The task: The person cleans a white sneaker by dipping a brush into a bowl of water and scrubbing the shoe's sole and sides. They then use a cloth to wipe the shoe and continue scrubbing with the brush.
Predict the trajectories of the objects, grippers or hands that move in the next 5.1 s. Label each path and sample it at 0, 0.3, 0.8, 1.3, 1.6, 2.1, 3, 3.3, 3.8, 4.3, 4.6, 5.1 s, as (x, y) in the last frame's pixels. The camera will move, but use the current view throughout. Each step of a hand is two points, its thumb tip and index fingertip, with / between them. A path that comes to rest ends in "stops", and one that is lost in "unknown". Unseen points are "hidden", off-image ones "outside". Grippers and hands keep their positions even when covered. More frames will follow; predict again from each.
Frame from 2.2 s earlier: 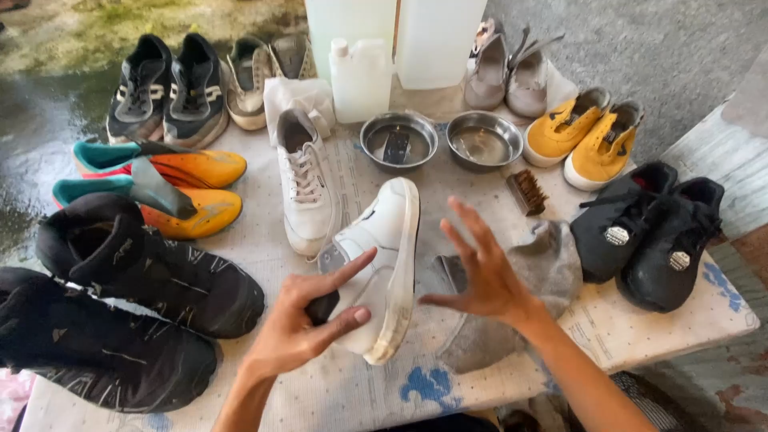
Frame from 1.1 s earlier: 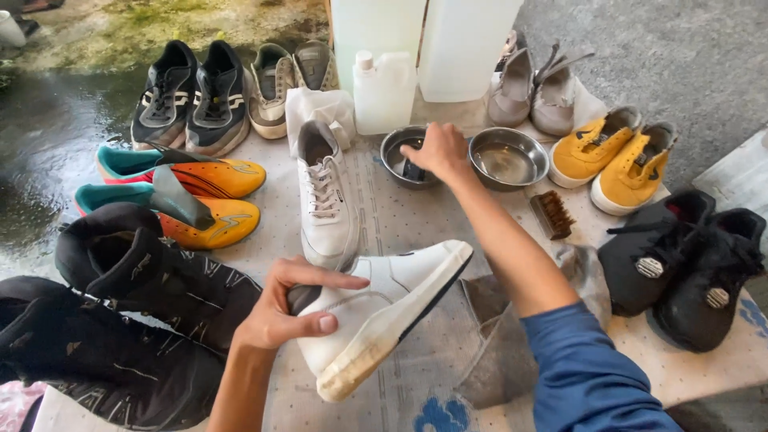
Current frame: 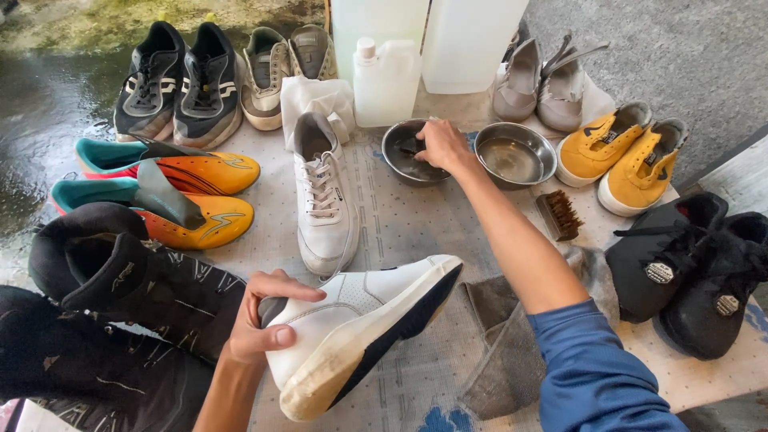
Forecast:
white sneaker without laces: (360, 326) (360, 328) (358, 323) (359, 322) (359, 324) (354, 324) (404, 297) (406, 300) (419, 311) (424, 322) stops
black brush with white bristles: (415, 146) (419, 130) (426, 129) (422, 131) (424, 127) (428, 125) (431, 123) (434, 121) (433, 120) (429, 127) stops
left hand: (291, 333)/(324, 302) (285, 330)/(317, 299) (280, 303)/(320, 268) (300, 328)/(330, 304) (299, 334)/(332, 311) (297, 343)/(324, 324) (381, 389)/(429, 371) (404, 391)/(416, 362) (433, 390)/(452, 357) (442, 407)/(473, 371) (468, 398)/(479, 367) (436, 394)/(444, 364)
right hand: (416, 161)/(420, 139) (420, 145)/(418, 115) (419, 140)/(420, 110) (424, 143)/(418, 110) (421, 141)/(421, 108) (424, 139)/(426, 105) (425, 137)/(428, 103) (428, 133)/(430, 100) (426, 135)/(428, 104) (421, 142)/(425, 108) stops

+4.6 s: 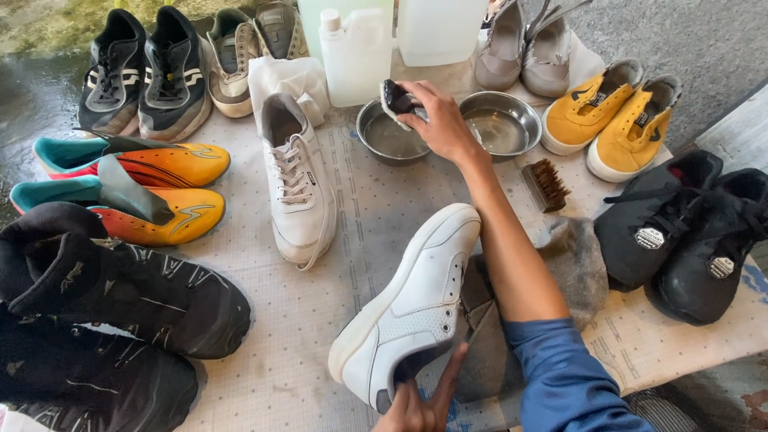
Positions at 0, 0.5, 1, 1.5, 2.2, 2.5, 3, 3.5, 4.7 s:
white sneaker without laces: (406, 307) (404, 306) (400, 300) (401, 301) (402, 297) (400, 299) (405, 304) (404, 305) (341, 293)
black brush with white bristles: (400, 100) (398, 100) (385, 67) (389, 43) (393, 106) (412, 36) (394, 107) (387, 88) (404, 97)
left hand: (453, 381)/(462, 349) (420, 378)/(428, 347) (416, 364)/(425, 335) (420, 364)/(424, 336) (419, 364)/(426, 331) (421, 365)/(427, 335) (427, 370)/(431, 341) (422, 375)/(428, 339) (276, 299)/(278, 283)
right hand: (398, 117)/(397, 82) (397, 117)/(397, 82) (386, 79)/(369, 51) (396, 59)/(376, 31) (402, 101)/(389, 96) (412, 53)/(417, 7) (405, 109)/(382, 90) (394, 102)/(378, 74) (409, 110)/(398, 81)

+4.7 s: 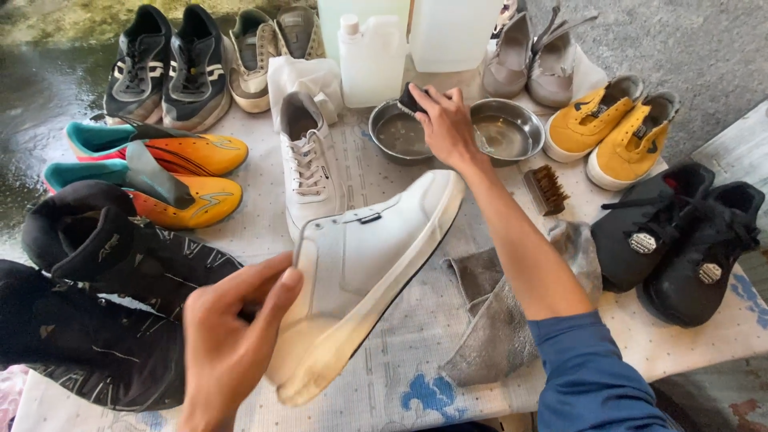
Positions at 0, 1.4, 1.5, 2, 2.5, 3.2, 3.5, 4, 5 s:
white sneaker without laces: (354, 274) (352, 206) (340, 224) (325, 241) (329, 246) (305, 234) (306, 241) stops
black brush with white bristles: (415, 100) (416, 104) (413, 105) (411, 72) (406, 90) (413, 100) (470, 87) (501, 124) (513, 106)
left hand: (296, 275)/(297, 263) (329, 233)/(298, 183) (305, 224)/(279, 168) (332, 255)/(313, 191) (350, 268)/(312, 189) (326, 281)/(277, 199) (332, 293)/(278, 212) (332, 298)/(278, 217) (325, 291)/(271, 215)
right hand: (419, 112)/(411, 84) (415, 119)/(420, 82) (415, 118)/(412, 92) (412, 88)/(413, 54) (410, 105)/(403, 77) (413, 115)/(407, 94) (466, 100)/(462, 72) (497, 135)/(499, 111) (503, 117)/(521, 88)

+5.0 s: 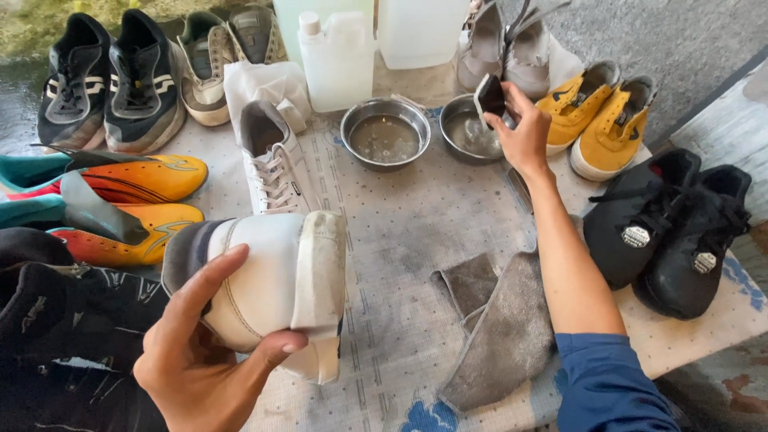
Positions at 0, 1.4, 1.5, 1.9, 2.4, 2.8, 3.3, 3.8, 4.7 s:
white sneaker without laces: (270, 286) (322, 319) (309, 322) (309, 321) (330, 413) (340, 403) outside (327, 324) (339, 207)
left hand: (301, 342)/(230, 259) (330, 377)/(342, 248) (310, 366)/(328, 246) (272, 326)/(323, 231) outside/(360, 342) (333, 430)/(391, 377) (385, 352)/(364, 342) unknown

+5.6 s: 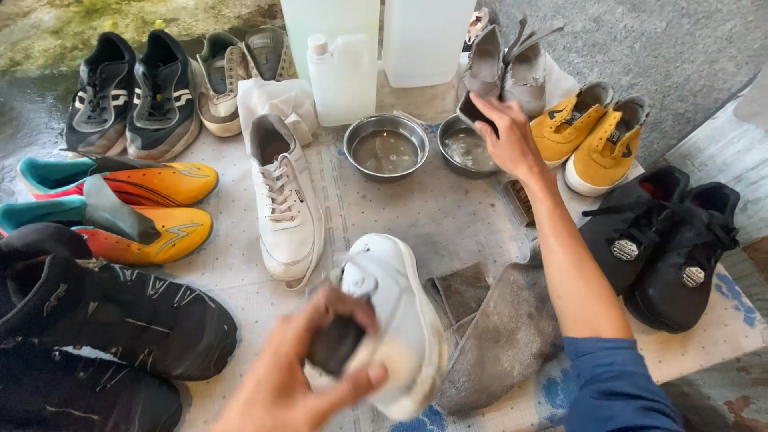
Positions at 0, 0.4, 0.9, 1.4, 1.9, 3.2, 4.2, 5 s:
white sneaker without laces: (382, 324) (371, 309) (377, 278) (366, 263) (357, 254) (359, 266) (356, 279) (358, 272)
black brush with white bristles: (478, 114) (486, 82) (474, 126) (482, 103) (476, 101) (474, 124) (484, 145) (511, 97)
left hand: (384, 366)/(372, 329) (374, 339)/(335, 325) (352, 292)/(335, 273) (350, 269)/(331, 254) (355, 261)/(321, 258) (359, 279)/(326, 268) (351, 285)/(322, 272) (353, 277)/(325, 266)
right hand: (480, 121)/(475, 89) (482, 106)/(473, 80) (477, 125)/(470, 97) (485, 118)/(478, 91) (482, 127)/(470, 103) (478, 129)/(473, 102) (488, 134)/(474, 111) (500, 100)/(524, 65)

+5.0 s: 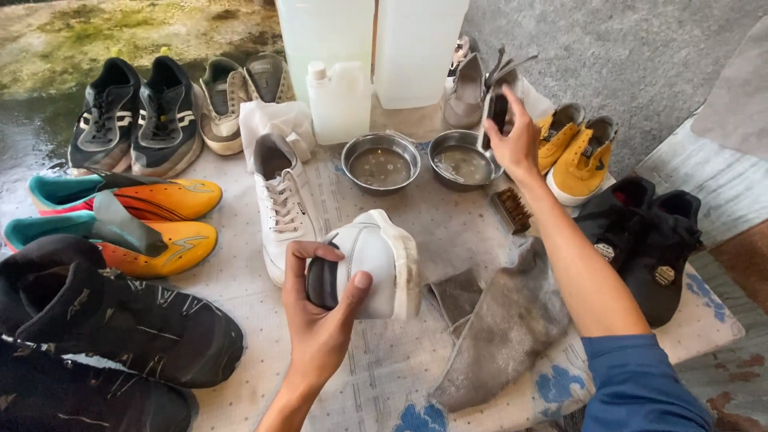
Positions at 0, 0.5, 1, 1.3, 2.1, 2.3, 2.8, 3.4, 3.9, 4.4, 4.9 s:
white sneaker without laces: (366, 266) (359, 258) (379, 275) (374, 266) (371, 272) (366, 271) (384, 251) (391, 215) (380, 210) (391, 215) (390, 217)
black brush with white bristles: (496, 114) (475, 130) (470, 118) (474, 126) (465, 131) (480, 113) (469, 211) (452, 199) (456, 192) (472, 189) (448, 226)
left hand: (362, 270)/(336, 262) (348, 260)/(335, 252) (375, 271)/(362, 264) (377, 269)/(360, 260) (375, 278)/(355, 268) (374, 287)/(355, 273) (393, 271)/(371, 227) (399, 215)/(383, 179) (385, 211)/(371, 176) (400, 216)/(402, 192) (403, 218)/(404, 195)
right hand: (485, 117)/(506, 85) (481, 138)/(477, 116) (474, 122)/(472, 97) (475, 138)/(470, 142) (478, 105)/(483, 81) (479, 122)/(489, 91) (471, 198)/(477, 154) (458, 253)/(450, 157) (440, 257)/(452, 178) (437, 255)/(460, 180) (426, 269)/(440, 209)

